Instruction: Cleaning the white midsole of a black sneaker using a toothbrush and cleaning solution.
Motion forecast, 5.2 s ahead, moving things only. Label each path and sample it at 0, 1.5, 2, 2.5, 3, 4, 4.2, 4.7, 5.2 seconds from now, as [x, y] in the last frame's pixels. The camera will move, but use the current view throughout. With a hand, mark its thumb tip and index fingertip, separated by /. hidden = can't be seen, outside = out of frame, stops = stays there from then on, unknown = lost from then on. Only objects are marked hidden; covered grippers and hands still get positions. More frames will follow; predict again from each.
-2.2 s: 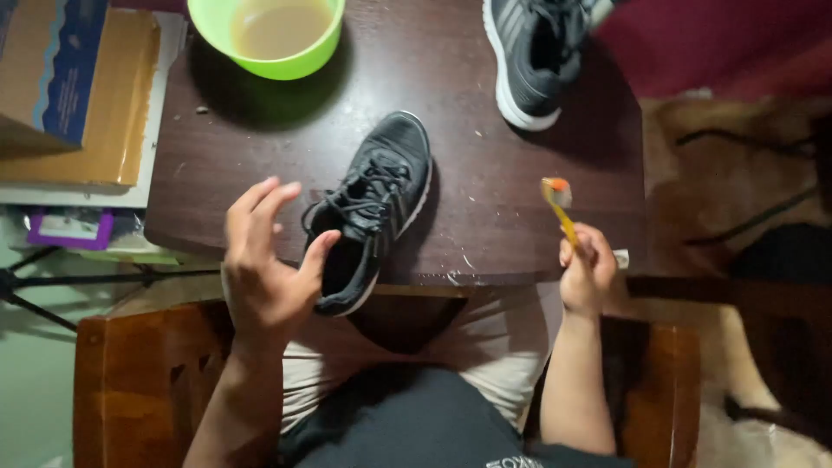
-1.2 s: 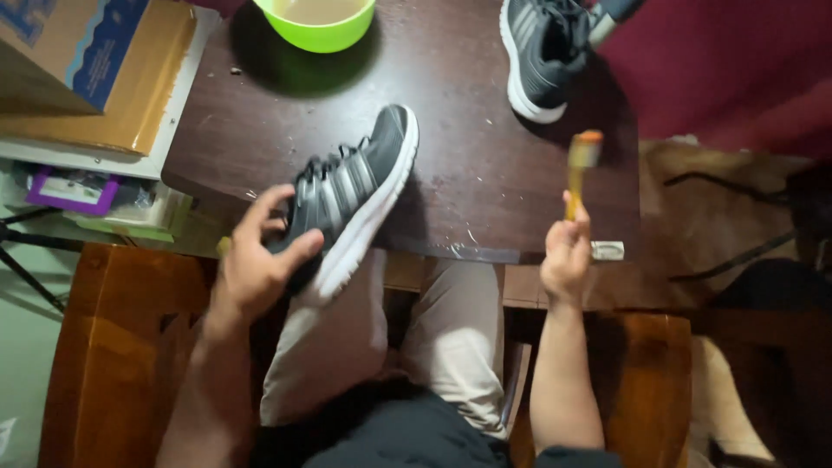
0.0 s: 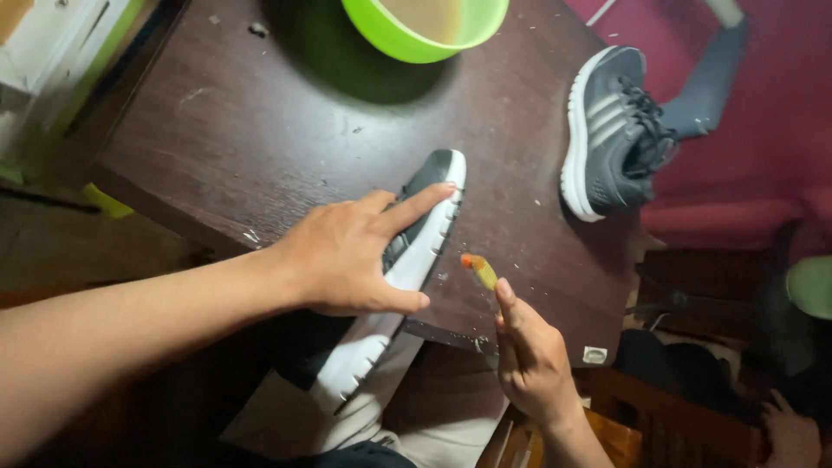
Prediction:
yellow toothbrush with orange tip: [498, 291] [458, 286] [485, 282] [483, 272] [476, 255] [486, 243] [508, 242] [507, 228] [512, 216]
left hand: [425, 303]/[453, 184] [416, 305]/[454, 179] [422, 312]/[450, 179] stops
right hand: [504, 324]/[503, 285] [481, 307]/[457, 278] [508, 313]/[487, 280] [491, 299]/[480, 269] [486, 280]/[474, 253] [491, 264]/[483, 234] [512, 265]/[509, 234] [511, 252]/[509, 220] [517, 243]/[510, 213]

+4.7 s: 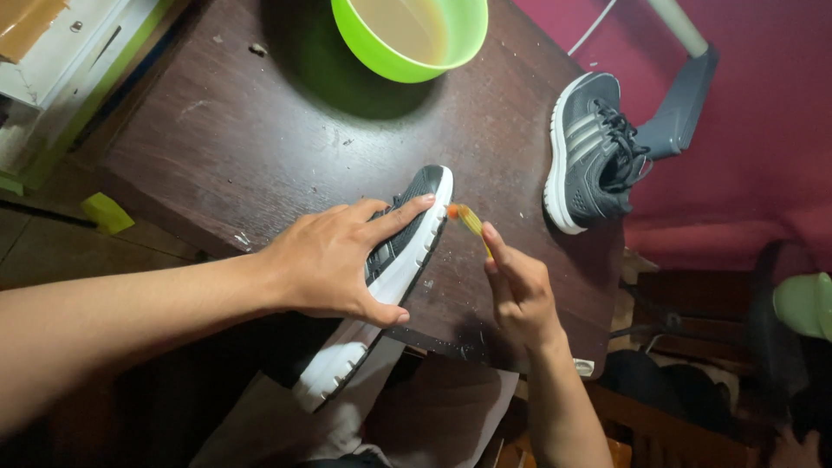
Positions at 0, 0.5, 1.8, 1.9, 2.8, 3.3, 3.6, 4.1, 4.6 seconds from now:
black sneaker with white midsole: [382, 279] [383, 279] [347, 242] [341, 233] [354, 278] [386, 313] [359, 308] [367, 299] [369, 299]
yellow toothbrush with orange tip: [486, 239] [490, 227] [490, 262] [473, 260] [502, 279] [511, 300] [465, 280] [436, 297] [441, 310]
left hand: [403, 321]/[430, 196] [403, 321]/[431, 196] [344, 198]/[415, 137] [333, 189]/[404, 142] [343, 229]/[368, 256] [384, 268]/[395, 178] [402, 288]/[392, 188] [404, 293]/[394, 189] [401, 310]/[400, 198]
right hand: [491, 263]/[487, 230] [495, 253]/[488, 223] [479, 298]/[498, 249] [467, 300]/[479, 250] [481, 295]/[537, 242] [462, 288]/[515, 251] [441, 297]/[482, 263] [422, 391]/[438, 295] [457, 411]/[444, 305]

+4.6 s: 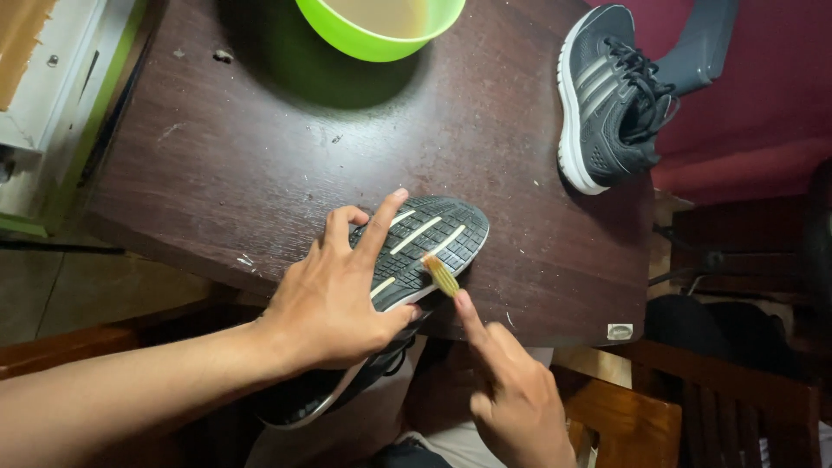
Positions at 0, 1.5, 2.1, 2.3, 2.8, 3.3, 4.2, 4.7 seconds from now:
yellow toothbrush with orange tip: [462, 300] [494, 309] [517, 311] [487, 273] [482, 277] [502, 281] [518, 301] [531, 298]
right hand: [491, 401]/[463, 295] [520, 393]/[493, 304] [532, 384]/[521, 297] [507, 349]/[489, 263] [498, 335]/[484, 271] [522, 347]/[502, 276] [540, 367]/[516, 291] [549, 361]/[531, 291]

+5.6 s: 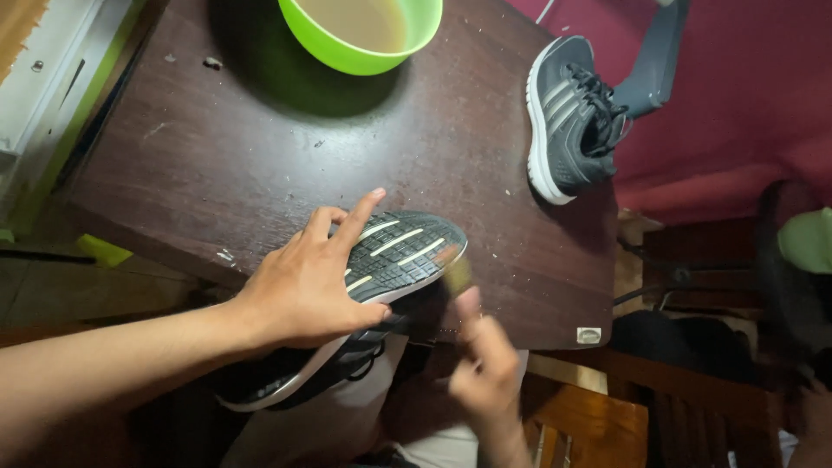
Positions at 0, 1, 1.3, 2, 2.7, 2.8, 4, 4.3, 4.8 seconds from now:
black sneaker with white midsole: [354, 304] [364, 296] [362, 297] [365, 305] [419, 305] [433, 287] [462, 247] [460, 249] [459, 253]
yellow toothbrush with orange tip: [467, 300] [434, 328] [457, 299] [476, 283] [505, 265] [509, 263] [529, 251] [531, 247] [540, 266]
left hand: [387, 315]/[382, 192] [377, 331]/[399, 191] [385, 331]/[400, 196] [385, 337]/[404, 205] [408, 437]/[432, 241] outside/[444, 253] [406, 330]/[426, 257] [402, 332]/[416, 262] [402, 334]/[413, 259]
right hand: [471, 359]/[468, 292] [449, 398]/[432, 320] [492, 384]/[456, 290] [502, 357]/[459, 268] [491, 273]/[508, 243] [504, 259]/[506, 241] [539, 293]/[532, 240] [538, 282]/[529, 239] [541, 303]/[536, 258]

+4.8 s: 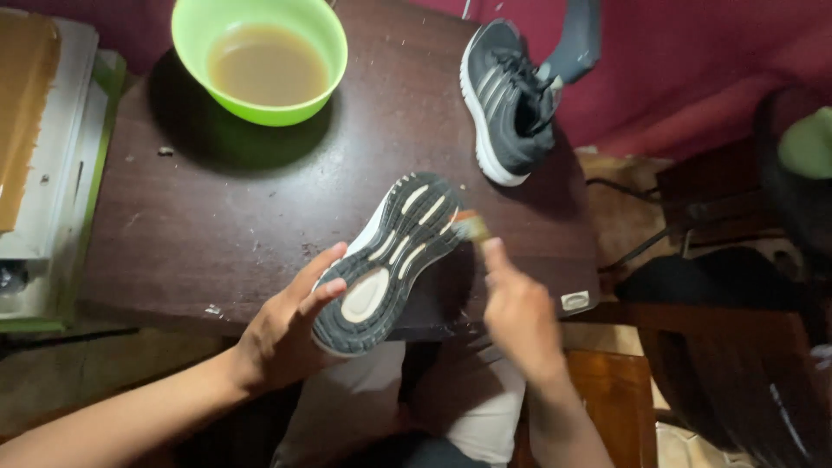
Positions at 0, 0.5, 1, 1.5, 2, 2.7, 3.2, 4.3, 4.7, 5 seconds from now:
black sneaker with white midsole: [390, 263] [389, 260] [388, 263] [387, 261] [386, 266] [381, 256] [393, 232] [398, 239] [407, 250] [399, 242]
yellow toothbrush with orange tip: [491, 250] [396, 319] [445, 275] [395, 293] [386, 330] [388, 344] [449, 308] [437, 316] [460, 340] [438, 377]
left hand: [365, 341]/[334, 283] [366, 346]/[333, 282] [370, 344]/[324, 279] [365, 342]/[299, 258] [366, 342]/[298, 263] [348, 330]/[289, 244] [374, 321]/[329, 228] [375, 329]/[343, 248] [378, 318]/[357, 264] [372, 322]/[344, 249]
right hand: [499, 283]/[487, 242] [437, 379]/[392, 314] [487, 323]/[442, 266] [449, 352]/[392, 286] [451, 385]/[379, 323] [446, 382]/[389, 332] [486, 354]/[446, 297] [475, 370]/[438, 308] [487, 385]/[459, 330] [479, 426]/[438, 365]

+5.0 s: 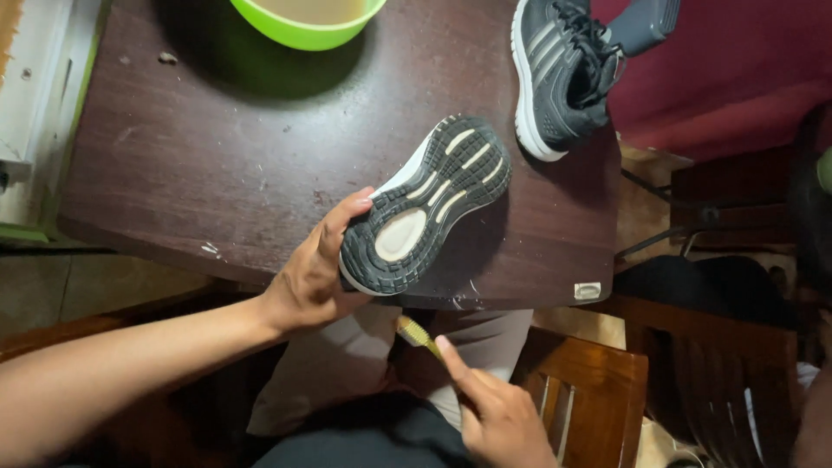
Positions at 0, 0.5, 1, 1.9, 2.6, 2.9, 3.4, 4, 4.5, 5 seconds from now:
yellow toothbrush with orange tip: [441, 351] [450, 326] [469, 307] [451, 285] [438, 289] [443, 268] [406, 292] [449, 291] [420, 248] [415, 257]
left hand: [382, 289]/[364, 206] [383, 281]/[361, 198] [382, 281]/[366, 204] [379, 282]/[366, 204] [378, 283]/[370, 206] [377, 278]/[359, 204] [367, 275]/[356, 205] [378, 288]/[364, 212] [364, 280]/[364, 203] [376, 285]/[362, 197]
right hand: [476, 405]/[443, 340] [488, 387]/[452, 316] [503, 371]/[468, 295] [485, 341]/[451, 278] [483, 358]/[436, 278] [480, 332]/[444, 255] [461, 364]/[405, 285] [491, 337]/[442, 278] [482, 305]/[413, 241] [452, 327]/[411, 264]

